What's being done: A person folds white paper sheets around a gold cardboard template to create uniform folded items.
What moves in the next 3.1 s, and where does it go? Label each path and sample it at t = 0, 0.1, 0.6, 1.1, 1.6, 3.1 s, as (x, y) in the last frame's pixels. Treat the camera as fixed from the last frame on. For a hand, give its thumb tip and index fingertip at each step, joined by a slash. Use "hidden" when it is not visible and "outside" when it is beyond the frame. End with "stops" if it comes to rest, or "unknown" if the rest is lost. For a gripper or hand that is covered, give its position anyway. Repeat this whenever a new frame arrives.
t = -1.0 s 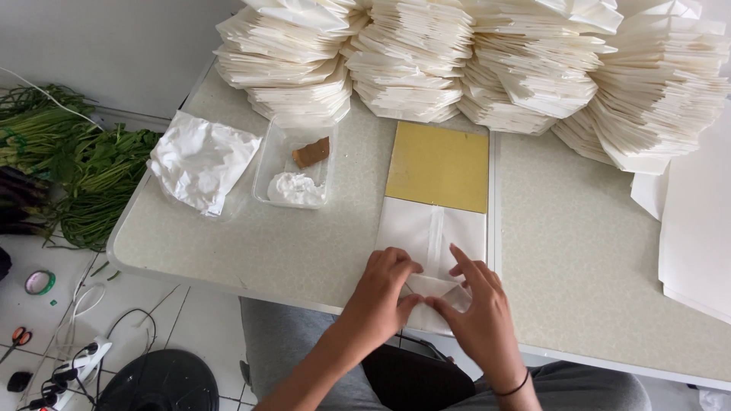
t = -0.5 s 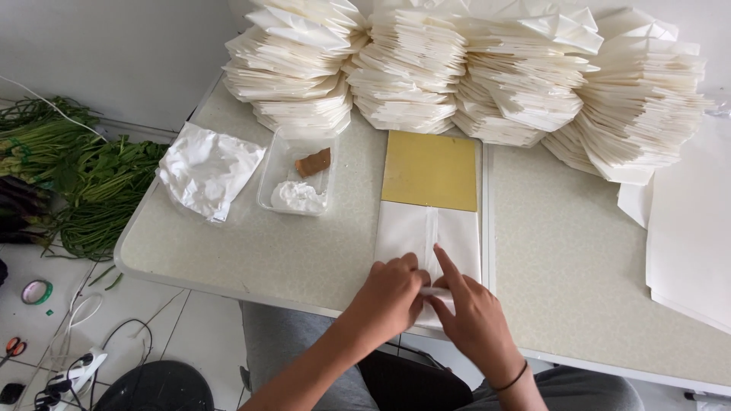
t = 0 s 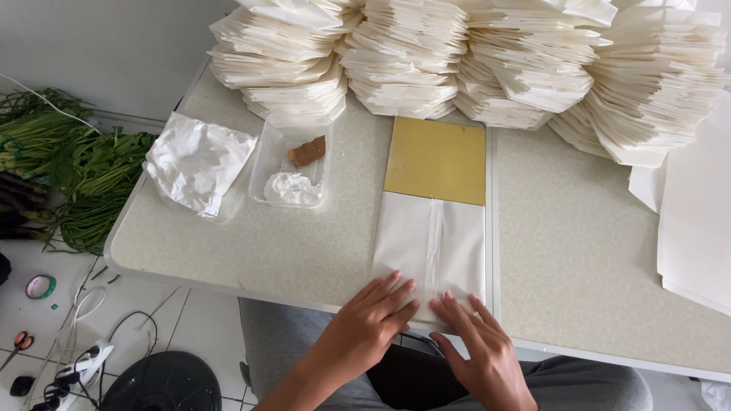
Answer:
gold cardboard template: (436, 163) (436, 163) (436, 163) (439, 159) (440, 155) (427, 151)
left hand: (400, 324)/(417, 304) (397, 323)/(418, 305) (392, 332)/(402, 298) (400, 338)/(418, 314) (400, 336)/(417, 314) (397, 334)/(413, 310)
right hand: (432, 334)/(446, 296) (433, 335)/(445, 302) (439, 347)/(482, 297) (448, 335)/(479, 300) (438, 330)/(458, 289) (396, 370)/(427, 300)

